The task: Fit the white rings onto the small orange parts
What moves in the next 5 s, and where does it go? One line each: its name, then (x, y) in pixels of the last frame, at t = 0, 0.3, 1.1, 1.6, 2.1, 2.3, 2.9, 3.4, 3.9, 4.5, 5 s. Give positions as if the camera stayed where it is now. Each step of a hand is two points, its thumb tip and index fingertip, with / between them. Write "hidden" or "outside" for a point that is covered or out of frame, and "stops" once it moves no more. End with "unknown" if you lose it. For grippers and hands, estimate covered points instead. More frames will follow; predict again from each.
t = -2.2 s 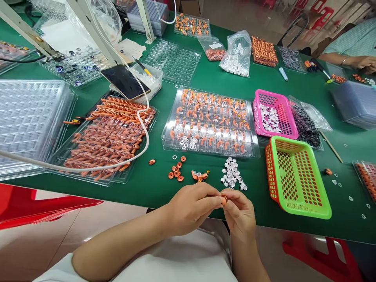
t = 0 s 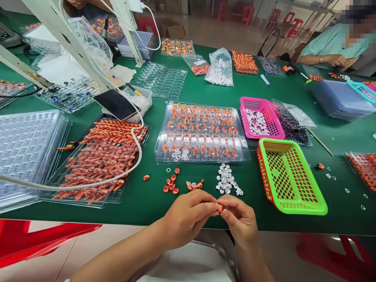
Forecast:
small orange plastic part: (220, 208) (219, 209) (215, 210) (214, 208) (216, 210) (216, 209) (213, 205) (213, 205) (212, 204) stops
left hand: (212, 211)/(223, 209) (210, 211)/(221, 209) (207, 212)/(217, 210) (207, 210)/(215, 210) (208, 211)/(217, 212) (208, 210)/(217, 210) (205, 207)/(215, 207) (207, 206)/(213, 208) (207, 207)/(213, 206) (206, 206)/(214, 205) (210, 203)/(213, 202)
right hand: (223, 212)/(220, 204) (222, 212)/(220, 205) (218, 213)/(217, 206) (218, 214)/(217, 207) (218, 216)/(218, 208) (218, 214)/(217, 207) (217, 211)/(213, 204) (217, 212)/(211, 203) (213, 210)/(210, 201) (214, 208)/(210, 199) (216, 207)/(212, 198)

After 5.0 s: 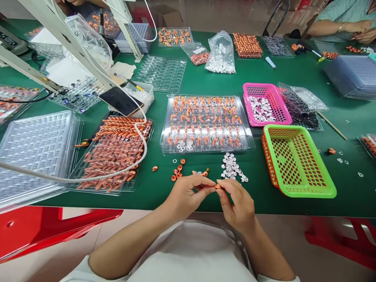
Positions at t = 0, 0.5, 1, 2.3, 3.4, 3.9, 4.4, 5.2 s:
left hand: (215, 188)/(218, 188) (218, 186)/(219, 185) (218, 187)/(217, 184) (212, 194)/(212, 193) (216, 191)/(212, 187) (219, 191)/(220, 187) (218, 191)/(219, 188) (222, 195)/(222, 188)
right hand: (222, 192)/(217, 183) (220, 192)/(215, 181) (221, 192)/(215, 183) (220, 196)/(219, 192) (222, 192)/(216, 189) (221, 195)/(216, 193) (220, 194)/(217, 193) (222, 194)/(221, 194)

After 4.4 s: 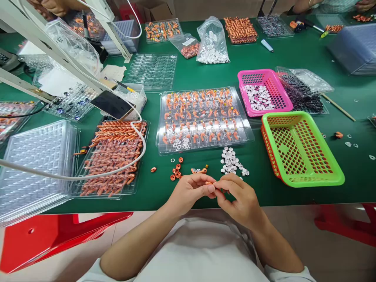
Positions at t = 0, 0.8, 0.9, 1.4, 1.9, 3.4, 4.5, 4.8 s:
small orange plastic part: (210, 183) (216, 187) (216, 186) (216, 187) (215, 183) (216, 182) (214, 176) (217, 177)
left hand: (216, 187)/(217, 184) (219, 192)/(220, 185) (219, 191)/(220, 184) (219, 190)/(214, 188) (216, 183)/(215, 189) (218, 179)/(213, 188) (217, 179)/(211, 187) (221, 180)/(213, 187)
right hand: (219, 191)/(214, 190) (221, 191)/(219, 190) (220, 190)/(218, 189) (221, 188)/(220, 187) (219, 185)/(216, 182) (221, 189)/(219, 185) (220, 184)/(219, 181) (222, 183)/(221, 181)

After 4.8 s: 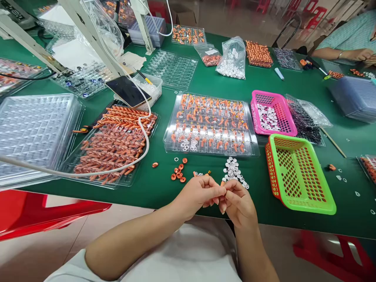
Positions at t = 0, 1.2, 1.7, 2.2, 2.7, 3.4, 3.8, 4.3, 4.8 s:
small orange plastic part: (223, 185) (224, 196) (224, 195) (222, 195) (221, 194) (219, 194) (220, 195) (219, 196) (220, 193)
left hand: (228, 189)/(217, 194) (220, 200)/(227, 198) (218, 199)/(226, 198) (217, 198)/(227, 199) (212, 198)/(226, 197) (210, 197)/(223, 195) (211, 199)/(225, 197) (215, 195)/(221, 197) (221, 196)/(222, 193)
right hand: (227, 192)/(226, 190) (227, 199)/(224, 190) (227, 198)/(224, 190) (225, 198)/(223, 191) (222, 201)/(221, 192) (221, 200)/(218, 192) (221, 201)/(218, 194) (223, 201)/(219, 195) (224, 201)/(218, 188)

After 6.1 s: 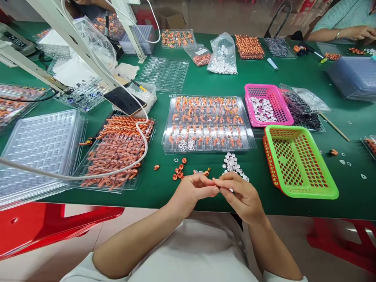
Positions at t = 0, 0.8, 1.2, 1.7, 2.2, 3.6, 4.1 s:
left hand: (220, 190)/(213, 188) (215, 193)/(217, 192) (213, 193)/(218, 192) (215, 190)/(217, 189) (213, 186)/(218, 185) (212, 183)/(210, 182) (209, 180)/(208, 180)
right hand: (223, 190)/(214, 184) (221, 193)/(219, 188) (220, 194)/(218, 190) (220, 190)/(218, 187) (222, 189)/(217, 184) (218, 189)/(214, 183) (213, 187)/(211, 176)

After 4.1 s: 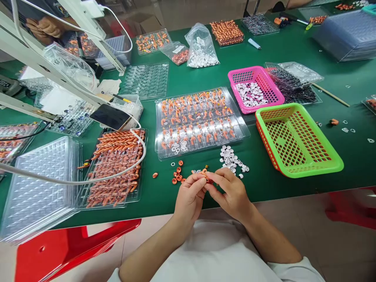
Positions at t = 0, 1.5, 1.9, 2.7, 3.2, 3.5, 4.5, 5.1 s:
small orange plastic part: (207, 178) (210, 181) (211, 184) (215, 186) hidden hidden hidden hidden
left hand: (205, 178)/(204, 178) (209, 185)/(210, 183) (214, 194)/(212, 187) (217, 195)/(216, 184) (218, 196)/(213, 184) (218, 195)/(212, 181) (214, 187)/(211, 184) (212, 183)/(209, 185)
right hand: (210, 184)/(205, 174) (215, 188)/(208, 179) (216, 189)/(210, 182) (219, 194)/(213, 188) (218, 196)/(212, 190) (218, 197)/(211, 188) (215, 190)/(209, 181) (214, 189)/(210, 181)

